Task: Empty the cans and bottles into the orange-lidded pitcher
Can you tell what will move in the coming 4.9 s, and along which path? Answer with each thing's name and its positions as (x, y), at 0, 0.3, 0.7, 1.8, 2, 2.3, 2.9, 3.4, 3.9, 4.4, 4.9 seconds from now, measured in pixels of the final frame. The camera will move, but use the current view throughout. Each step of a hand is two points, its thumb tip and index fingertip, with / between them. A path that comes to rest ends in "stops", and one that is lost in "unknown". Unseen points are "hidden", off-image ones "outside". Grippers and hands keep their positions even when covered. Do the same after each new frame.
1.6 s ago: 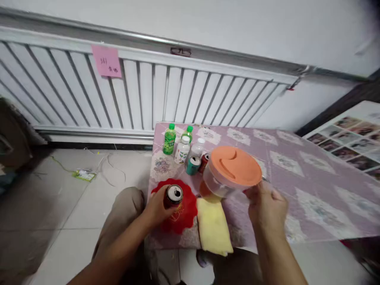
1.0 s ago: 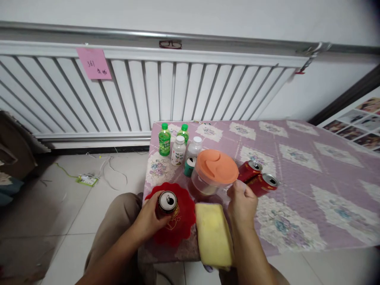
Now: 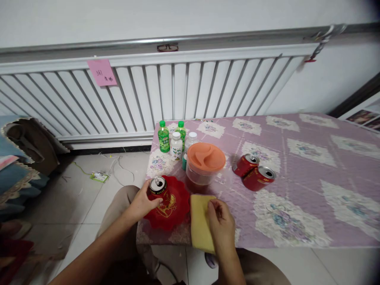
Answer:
red can with black top band: (157, 189) (162, 194) (162, 194) (188, 211) (202, 213) (233, 215) (279, 204) (277, 199) stops
left hand: (160, 197)/(156, 180) (165, 202)/(161, 182) (166, 203)/(161, 184) (192, 222)/(189, 195) (206, 225)/(206, 198) (230, 234)/(224, 193) (221, 232)/(225, 218) (220, 233)/(225, 220) (222, 237)/(228, 222) (228, 252)/(238, 236) (165, 186)/(168, 179)
right hand: (210, 203)/(210, 202) (207, 207)/(207, 206) (204, 207)/(204, 206) (193, 222)/(200, 199) (201, 224)/(212, 201) (226, 221)/(241, 206) (266, 202)/(282, 203) (264, 197)/(279, 196) (273, 206)/(303, 213) (240, 204)/(245, 203) (237, 202)/(244, 202)

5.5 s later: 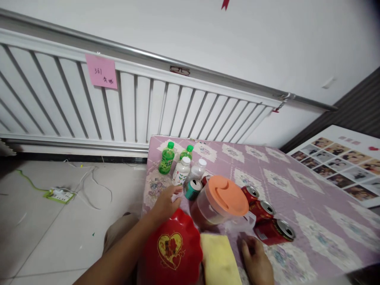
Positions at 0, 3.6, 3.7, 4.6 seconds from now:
red can with silver top: (205, 180) (235, 216) stops
left hand: (179, 199)/(182, 190) (175, 201)/(170, 196) (176, 211)/(172, 209) (191, 283)/outside
right hand: (241, 239)/(244, 239) (231, 226)/(236, 213) (244, 234)/(249, 226) outside

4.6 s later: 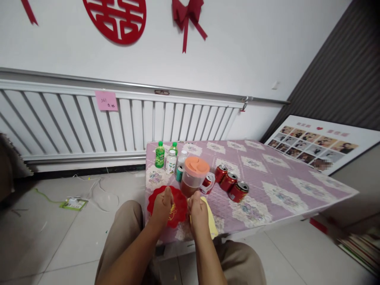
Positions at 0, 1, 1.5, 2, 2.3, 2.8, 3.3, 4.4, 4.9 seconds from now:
red can with silver top: (207, 183) (207, 183) (207, 183) (209, 182) (226, 193) (194, 202) (172, 196) (166, 193) (166, 193)
right hand: (196, 191)/(194, 209) (194, 194)/(192, 210) (221, 192)/(227, 191) (206, 186)/(213, 176) (218, 194)/(232, 187) (190, 211)/(203, 196) (173, 216)/(178, 197) (207, 170)/(207, 179) (206, 169)/(207, 176)

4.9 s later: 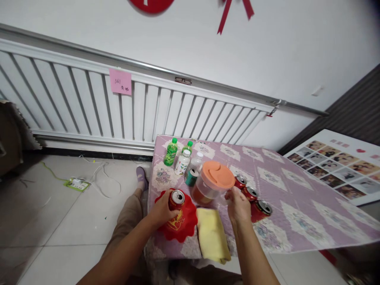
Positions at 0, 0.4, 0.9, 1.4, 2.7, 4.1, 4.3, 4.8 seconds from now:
clear pitcher with orange lid: (213, 184) (231, 183) (227, 207) (220, 208) (211, 208) stops
right hand: (231, 185)/(230, 192) (259, 182)/(255, 195) (246, 198)/(247, 206) (234, 197)/(236, 203) (215, 193)/(224, 201) stops

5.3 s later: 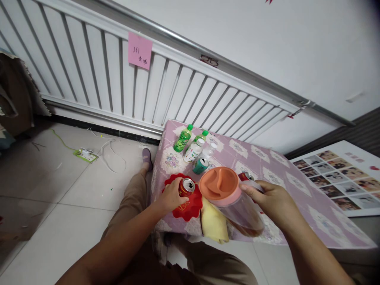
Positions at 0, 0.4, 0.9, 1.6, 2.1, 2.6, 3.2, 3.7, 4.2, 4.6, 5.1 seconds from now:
clear pitcher with orange lid: (230, 199) (231, 200) (232, 201) (231, 201) (230, 201) (228, 201) (227, 202) (227, 200) (232, 187) (236, 178) (226, 178)
right hand: (238, 184)/(246, 194) (239, 184)/(244, 192) (240, 185)/(247, 194) (238, 185)/(246, 193) (237, 184)/(243, 193) (235, 185)/(243, 193) (235, 187)/(242, 196) (244, 189)/(243, 192) unknown

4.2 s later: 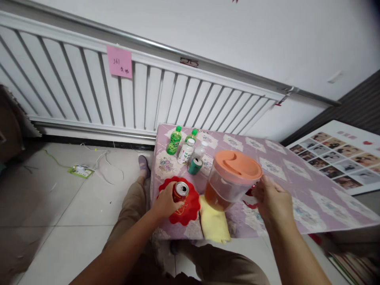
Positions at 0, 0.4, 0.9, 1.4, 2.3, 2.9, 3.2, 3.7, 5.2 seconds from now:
clear pitcher with orange lid: (223, 183) (226, 173) (219, 175) stops
red can with silver top: (180, 192) (180, 193) (181, 193) (181, 193) (187, 202) (190, 204) (197, 208) (267, 227) (279, 217)
left hand: (181, 202)/(177, 183) (182, 203)/(179, 184) (183, 203)/(180, 184) (183, 204)/(181, 185) (182, 210)/(185, 189) (187, 212)/(188, 191) (191, 217)/(191, 192) (179, 199)/(178, 189) (176, 201)/(177, 194)

